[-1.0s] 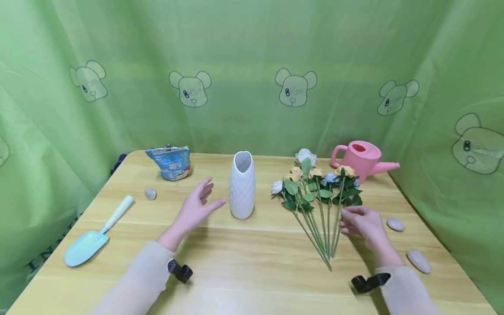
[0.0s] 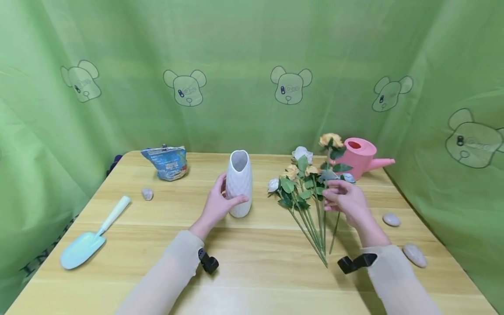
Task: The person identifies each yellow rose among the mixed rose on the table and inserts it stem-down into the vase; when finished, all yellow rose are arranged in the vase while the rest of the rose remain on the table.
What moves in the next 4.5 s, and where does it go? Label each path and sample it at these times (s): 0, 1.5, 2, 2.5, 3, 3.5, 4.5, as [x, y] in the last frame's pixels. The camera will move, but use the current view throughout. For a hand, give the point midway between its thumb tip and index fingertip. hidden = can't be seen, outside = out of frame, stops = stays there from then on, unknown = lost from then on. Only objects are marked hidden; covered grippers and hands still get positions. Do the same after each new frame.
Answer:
yellow rose: [331, 141] [241, 150] stops
yellow rose: [292, 171] [292, 171] [292, 171] [292, 171] [292, 171] [288, 172] [295, 145]
right hand: [335, 187] [276, 161] [323, 180] [322, 204] [314, 211] [314, 214] [309, 187]

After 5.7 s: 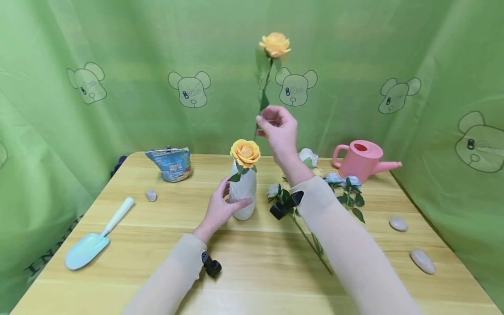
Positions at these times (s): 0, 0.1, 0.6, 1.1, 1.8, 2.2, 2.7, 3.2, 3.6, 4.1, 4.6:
yellow rose: [275, 45] [264, 55] [244, 125] stops
yellow rose: [317, 172] [317, 172] [317, 172] [317, 172] [317, 172] [317, 173] [319, 159] [309, 121] [321, 67] [311, 38] [300, 46]
right hand: [271, 115] [268, 122] [273, 158] [305, 177] [336, 206] [331, 209] [332, 200] [315, 173] [305, 135] [288, 113] [281, 118]

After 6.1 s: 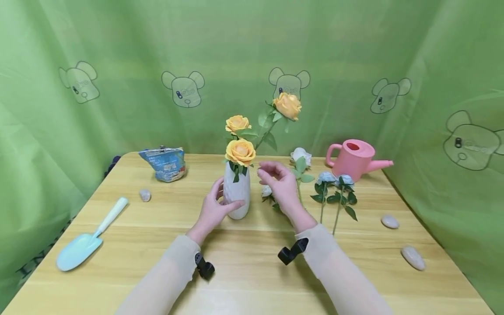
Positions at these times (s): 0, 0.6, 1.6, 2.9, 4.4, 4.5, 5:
yellow rose: [287, 106] [287, 106] [259, 126] stops
yellow rose: [283, 173] [283, 173] [283, 173] [283, 173] [299, 150] [310, 138] [372, 95]
right hand: [273, 166] [284, 130] [270, 150] [312, 188] [314, 173] [319, 165] [340, 126]

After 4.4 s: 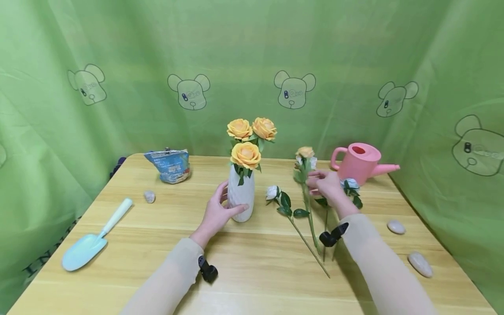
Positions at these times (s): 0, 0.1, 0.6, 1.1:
yellow rose: [305, 153] [315, 142] [381, 99] [353, 110]
right hand: [319, 177] [324, 168] [347, 129] [318, 133]

